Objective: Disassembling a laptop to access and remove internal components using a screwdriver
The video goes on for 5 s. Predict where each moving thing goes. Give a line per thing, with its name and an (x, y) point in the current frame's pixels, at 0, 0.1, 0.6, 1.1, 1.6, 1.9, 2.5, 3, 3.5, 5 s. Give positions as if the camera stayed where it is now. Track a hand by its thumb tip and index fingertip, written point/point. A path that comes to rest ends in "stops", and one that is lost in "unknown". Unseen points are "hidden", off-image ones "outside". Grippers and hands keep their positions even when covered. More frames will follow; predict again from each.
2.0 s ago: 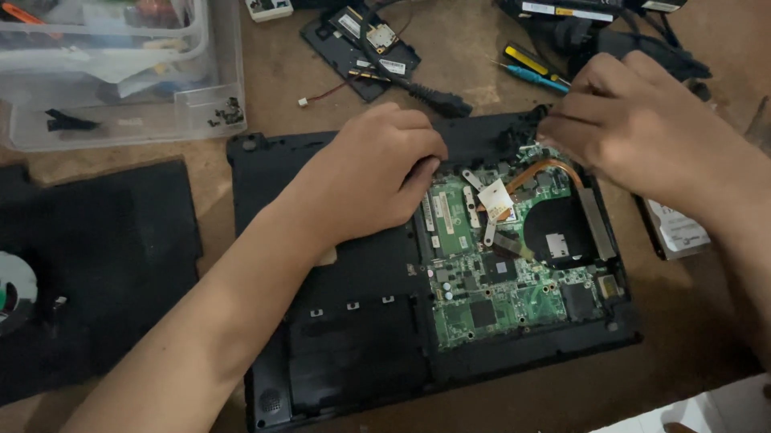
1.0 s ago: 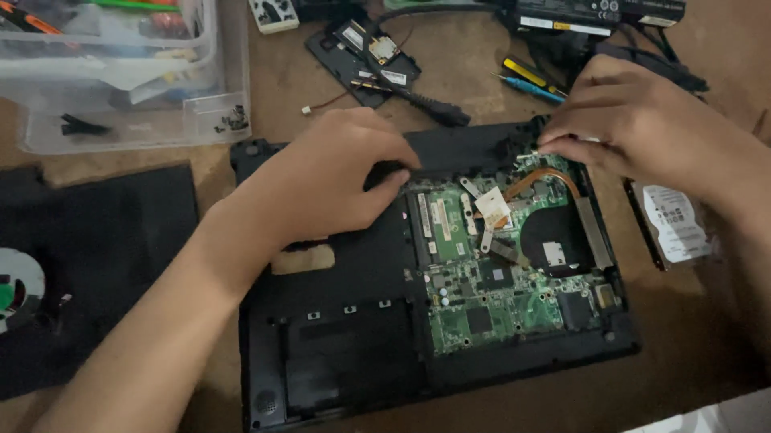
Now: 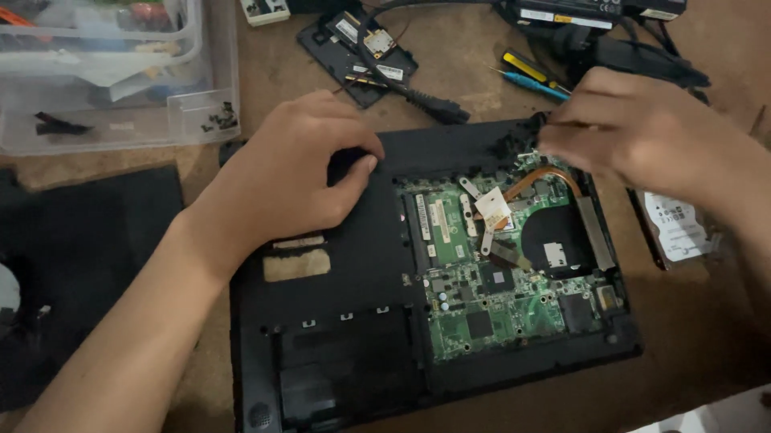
left hand: (378, 161)/(387, 161) (380, 164)/(387, 164) (379, 166)/(386, 171) (379, 165)/(385, 171) (380, 168)/(384, 172) (380, 168)/(383, 172) (380, 168)/(385, 171) (378, 167)/(381, 171) (377, 169)/(380, 172) (374, 169)/(374, 176)
right hand: (571, 156)/(543, 133) (566, 150)/(539, 139) (558, 163)/(540, 144) (559, 154)/(543, 142) (556, 155)/(546, 141) (566, 156)/(551, 140) (586, 149)/(571, 142) (572, 158)/(554, 148) (565, 161)/(556, 129) (557, 146)/(526, 132)

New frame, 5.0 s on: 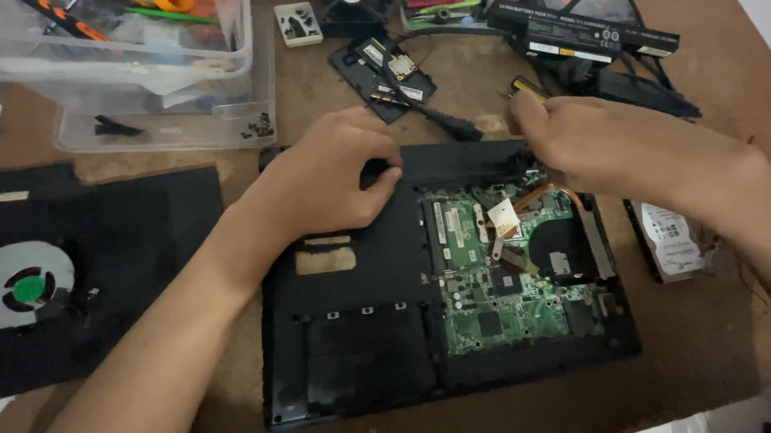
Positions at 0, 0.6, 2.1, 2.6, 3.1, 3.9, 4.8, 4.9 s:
thin black antenna wire: hidden hidden hidden hidden hidden (730, 190) (714, 199) (714, 200)
right hand: (562, 160)/(535, 146) (559, 177)/(576, 134) (571, 175)/(557, 130) (569, 170)/(571, 149) (564, 175)/(567, 148) (563, 179)/(562, 156) (563, 176)/(549, 151) (557, 177)/(555, 151)

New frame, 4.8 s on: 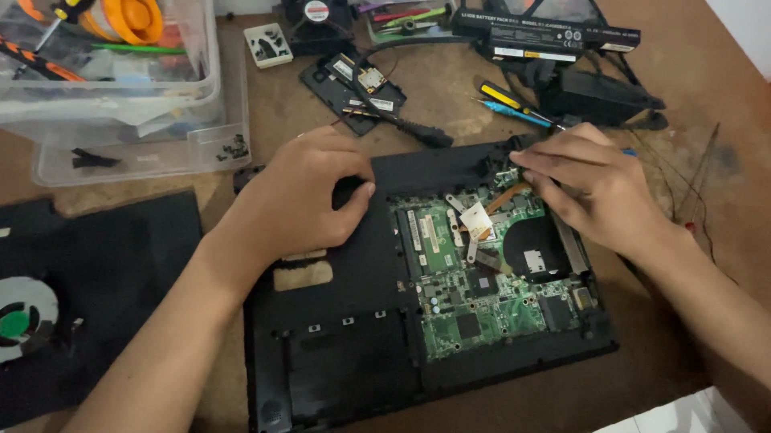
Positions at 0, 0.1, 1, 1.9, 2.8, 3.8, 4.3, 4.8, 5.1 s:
thin black antenna wire: (669, 192) (670, 193) (668, 196) hidden (509, 263) (501, 285) (502, 284) (488, 293) (482, 295)
left hand: (372, 188)/(372, 190) (374, 187)/(376, 188) (375, 188)/(375, 189) (376, 189)/(376, 190) (505, 192)/(540, 194) (477, 227)/(479, 217) (498, 238)/(507, 236) (472, 234)/(472, 238) (478, 245)/(465, 249)
right hand: (530, 177)/(514, 155) (524, 178)/(520, 154) (527, 172)/(521, 167) (600, 172)/(590, 180) (527, 234)/(548, 216) (522, 176)/(505, 173) (519, 174)/(504, 173) (518, 178)/(505, 168) (514, 177)/(511, 162)

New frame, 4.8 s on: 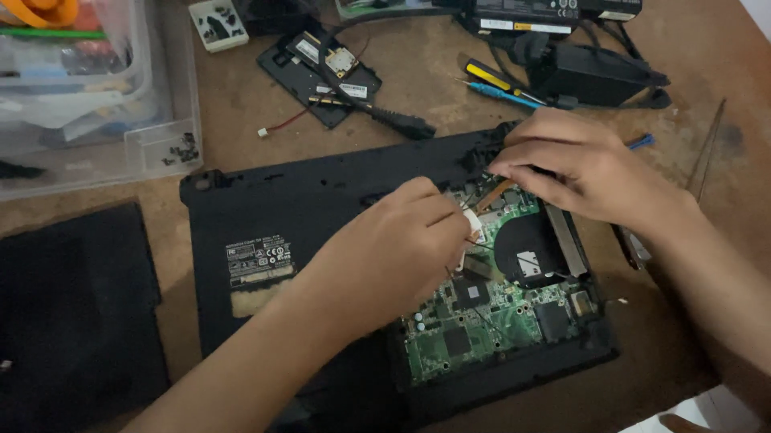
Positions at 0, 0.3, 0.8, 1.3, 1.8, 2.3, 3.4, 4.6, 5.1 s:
thin black antenna wire: (477, 309) (471, 311) (477, 317) (473, 322) (475, 323) (491, 307) (496, 315) (483, 322) (479, 326)
left hand: (458, 243)/(458, 248) (465, 256)/(450, 262) (470, 198)/(467, 221) (462, 193)/(466, 228) (456, 207)/(470, 240) (482, 191)/(462, 240) (493, 230)/(488, 208) (439, 202)/(446, 235) (479, 192)/(466, 218)
right hand: (507, 176)/(493, 165) (503, 174)/(500, 157) (500, 169)/(502, 156) (501, 169)/(501, 156) (495, 170)/(503, 156) (493, 170)/(498, 168) (495, 186)/(489, 173) (490, 183)/(492, 171) (489, 181)/(490, 174)

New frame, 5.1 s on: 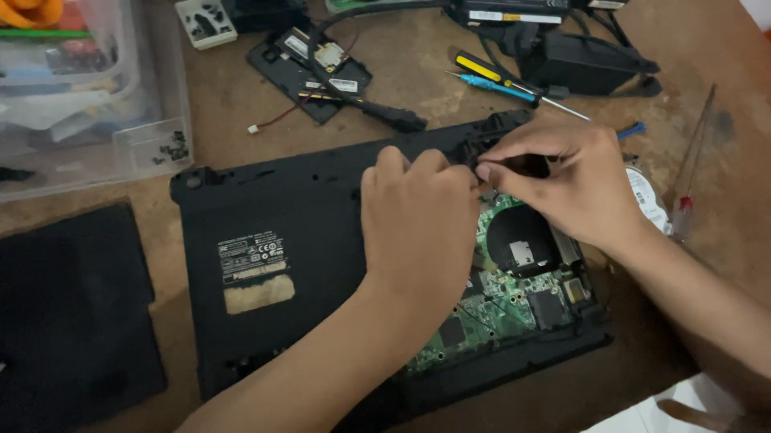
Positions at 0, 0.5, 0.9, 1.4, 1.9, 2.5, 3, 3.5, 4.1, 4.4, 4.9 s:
thin black antenna wire: (472, 315) (470, 309) (473, 312) (470, 310) (465, 309) (462, 309) (455, 308) (456, 302) (400, 288) (364, 278) (384, 258)
left hand: (470, 182)/(457, 209) (454, 189)/(459, 201) (473, 200)/(453, 207) (466, 226)/(436, 223) (430, 229)/(414, 246) (424, 221)/(405, 215) (412, 220)/(399, 230) (389, 251)/(393, 232) (323, 267)/(335, 292) (380, 209)/(381, 209) (354, 177)/(340, 151)
right hand: (479, 170)/(480, 163) (477, 176)/(481, 161) (485, 182)/(482, 164) (479, 177)/(480, 167) (480, 180)/(475, 169) (479, 179)/(478, 168) (485, 175)/(476, 167) (495, 175)/(486, 159) (483, 210)/(466, 215) (381, 332)/(337, 224) (389, 297)/(373, 332)

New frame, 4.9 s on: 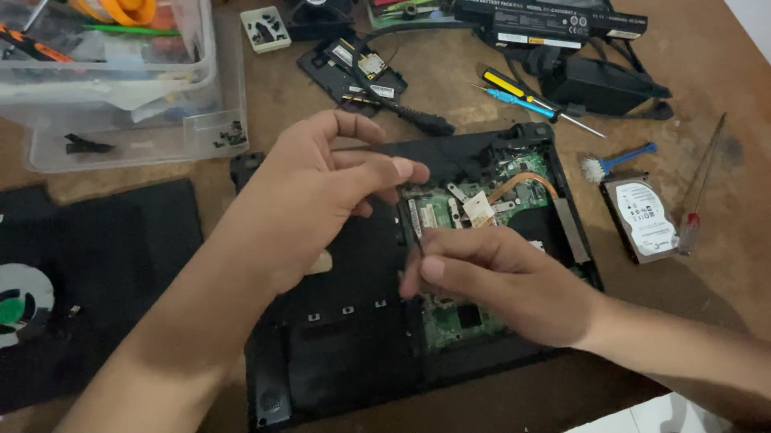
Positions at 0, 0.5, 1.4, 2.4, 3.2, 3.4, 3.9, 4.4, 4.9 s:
small Wi-Fi card: (372, 65) (372, 65) (372, 65) (372, 65) (367, 65) (371, 61) (409, 118) (444, 179) (449, 195)
thin black antenna wire: (416, 241) (422, 293) (505, 295) (485, 325) (455, 322) stops
left hand: (401, 162)/(387, 142) (390, 241)/(413, 225) (500, 299)/(477, 308) (460, 319)/(442, 331) (364, 185)/(358, 190) (362, 180)/(357, 179) (389, 128)/(380, 98) (426, 187)/(429, 182) (437, 198)/(446, 190)
right hand: (425, 264)/(407, 298) (429, 394)/(490, 416) (548, 309)/(532, 292) (520, 218)/(501, 214) (379, 78)/(365, 56) (376, 77)/(367, 67) (427, 120)/(461, 121) (506, 207)/(488, 176) (606, 176)/(598, 162)

